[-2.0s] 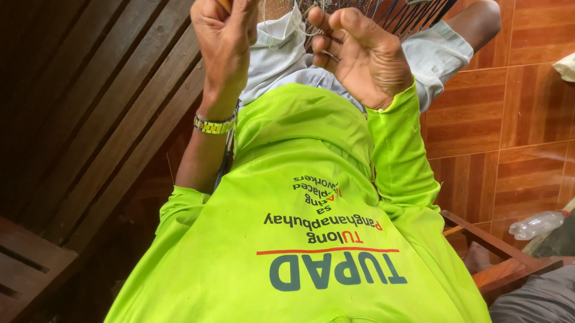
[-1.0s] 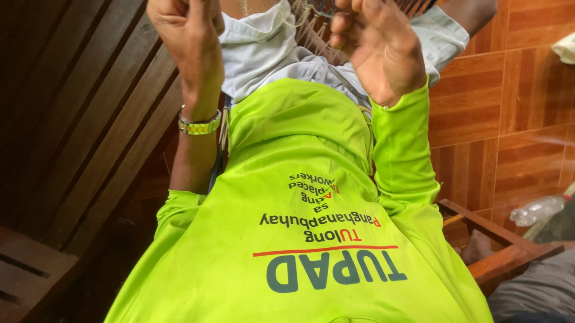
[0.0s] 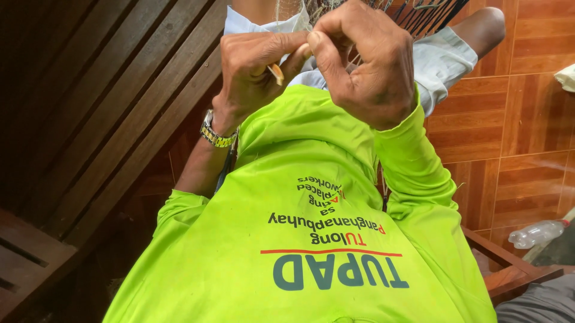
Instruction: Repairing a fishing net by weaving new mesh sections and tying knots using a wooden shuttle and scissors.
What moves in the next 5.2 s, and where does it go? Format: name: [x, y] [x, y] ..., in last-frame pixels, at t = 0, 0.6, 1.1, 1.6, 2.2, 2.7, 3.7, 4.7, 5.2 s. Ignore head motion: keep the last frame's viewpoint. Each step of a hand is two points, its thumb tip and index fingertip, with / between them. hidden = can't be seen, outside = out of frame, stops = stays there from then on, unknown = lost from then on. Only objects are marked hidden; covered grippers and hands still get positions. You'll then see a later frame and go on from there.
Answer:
wooden netting shuttle: [275, 73] [248, 60] [248, 33] [261, 46] [253, 62] [255, 35] [276, 76] [227, 45] [236, 39]
pale mesh fishing net: [328, 9] [296, 8] [302, 9] [310, 15] [295, 9] [296, 17] [297, 15] [292, 11] [289, 14]
left hand: [312, 47]/[313, 37] [285, 38]/[297, 35] [286, 29]/[299, 49] [297, 44]/[300, 54] [283, 43]/[293, 45] [288, 37]/[296, 62] [290, 44]/[286, 54] [260, 35]/[279, 52] [270, 41]/[273, 63]
right hand: [316, 31]/[322, 47] [296, 3]/[295, 20] [306, 33]/[288, 14] [308, 37]/[308, 41] [302, 0]/[291, 17] [304, 35]/[283, 17] [283, 40]/[280, 39] [294, 35]/[270, 4] [280, 38]/[282, 37]

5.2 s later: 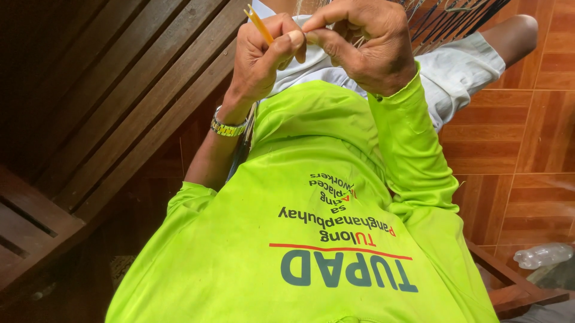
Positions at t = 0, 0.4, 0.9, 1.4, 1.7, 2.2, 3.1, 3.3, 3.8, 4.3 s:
wooden netting shuttle: [261, 28] [262, 42] [271, 55] [294, 67] [287, 66] [283, 79] [309, 80] [343, 63] [338, 77] [405, 58]
pale mesh fishing net: [316, 7] [317, 12] [329, 8] outside outside outside outside [388, 1] [388, 1] outside
left hand: [295, 33]/[296, 56] [298, 34]/[306, 55] [304, 41]/[309, 57] [321, 49]/[329, 44] [312, 54]/[299, 7] [300, 72]/[321, 43] [318, 77]/[343, 74] [332, 74]/[341, 53] [314, 51]/[334, 32] outside
right hand: [306, 31]/[309, 30] [317, 30]/[323, 29] [328, 26]/[331, 30] [341, 15]/[343, 15] [334, 6]/[336, 7] outside outside [358, 73]/[329, 60] [367, 69]/[360, 57] [386, 65]/[390, 64]

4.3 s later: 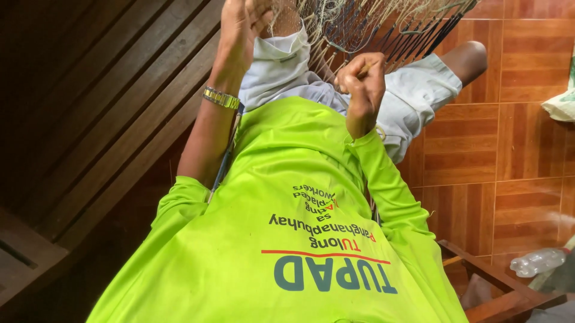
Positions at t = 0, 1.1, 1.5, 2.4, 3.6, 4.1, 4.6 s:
wooden netting shuttle: [366, 69] [393, 51] [418, 39] [408, 28] [390, 56] [444, 65] [393, 124]
left hand: outside [227, 3]/[244, 2] [241, 14]/outside [262, 14]/[261, 29] [236, 25]/[278, 20] [248, 37]/[261, 10] [267, 36]/[293, 35]
right hand: [350, 76]/[353, 75] [380, 47]/[366, 66] [397, 34]/[378, 50] [389, 24]/[368, 41] [364, 57]/[356, 65] [433, 68]/[423, 41] [374, 133]/[351, 135]

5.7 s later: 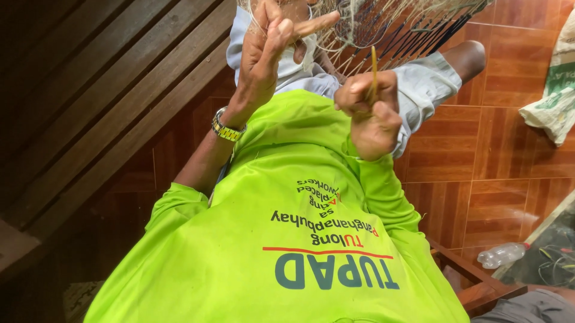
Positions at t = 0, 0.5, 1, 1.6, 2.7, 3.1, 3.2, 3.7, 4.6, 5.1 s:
wooden netting shuttle: [374, 76] [405, 86] [384, 13] [396, 12] [386, 10] [425, 36] [428, 57] [310, 110] [275, 60] [258, 63]
pale mesh fishing net: [368, 15] [364, 17] [379, 5] outside outside outside [362, 2] [365, 10] [358, 11] [306, 45]
left hand: [289, 24]/[282, 34] [276, 16]/[279, 28] [294, 18]/[294, 31] outside [276, 4]/[279, 19] [275, 16]/[267, 27] [273, 12]/[262, 26] [268, 7]/[269, 26] [307, 59]/[287, 37] [254, 27]/[277, 33]
right hand: [376, 107]/[359, 91] [387, 95]/[391, 84] [356, 27]/[332, 4] [350, 16]/[349, 27] [344, 19]/[340, 31] [400, 47]/[372, 29] [404, 63]/[376, 51] [317, 113]/[295, 106] [290, 87]/[289, 79] [386, 83]/[383, 76]

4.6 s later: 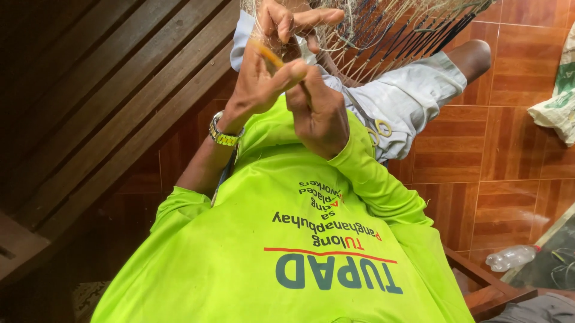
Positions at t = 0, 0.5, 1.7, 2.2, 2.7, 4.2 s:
wooden netting shuttle: [277, 61] [260, 63] [261, 74] [262, 79] stops
yellow-handled scissors: [372, 123] [372, 123] [403, 116] [327, 93] [326, 74] [363, 88]
pale mesh fishing net: [359, 11] [309, 45] [345, 10] [355, 0] outside outside
left hand: [308, 59]/[289, 38] [256, 28]/[279, 34] [268, 22]/[278, 35] [266, 23]/[269, 38] [272, 26]/[279, 45] [267, 31]/[273, 46]
right hand: [293, 88]/[291, 79] [390, 82]/[386, 75] [398, 137]/[408, 120] [324, 115]/[338, 93] [322, 100]/[337, 76] [360, 104]/[371, 88]

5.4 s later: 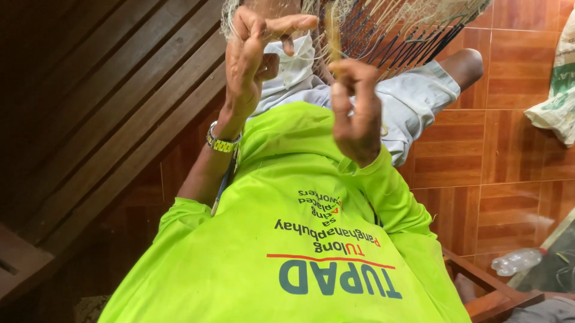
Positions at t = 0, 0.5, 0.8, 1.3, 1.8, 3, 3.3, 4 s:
wooden netting shuttle: [333, 40] [510, 94] [543, 88] [385, 52] [337, 30] [290, 82] [253, 157] [271, 93]
pale mesh fishing net: [359, 15] [345, 16] [350, 19] [341, 13] [325, 13] [337, 21] [344, 24] [415, 8]
left hand: [259, 24]/[259, 37] [251, 23]/[254, 38] [259, 19]/[271, 35] [262, 18]/[261, 36] [263, 21]/[307, 29] [275, 36]/[273, 52] [271, 35]/[273, 49] [306, 29]/[288, 29]
right hand: [338, 86]/[336, 69] [491, 101]/[475, 82] [499, 84]/[511, 80] [382, 47]/[376, 41] [369, 33]/[345, 15] [286, 65]/[292, 56] [243, 130]/[239, 138] [341, 1]/[336, 30]

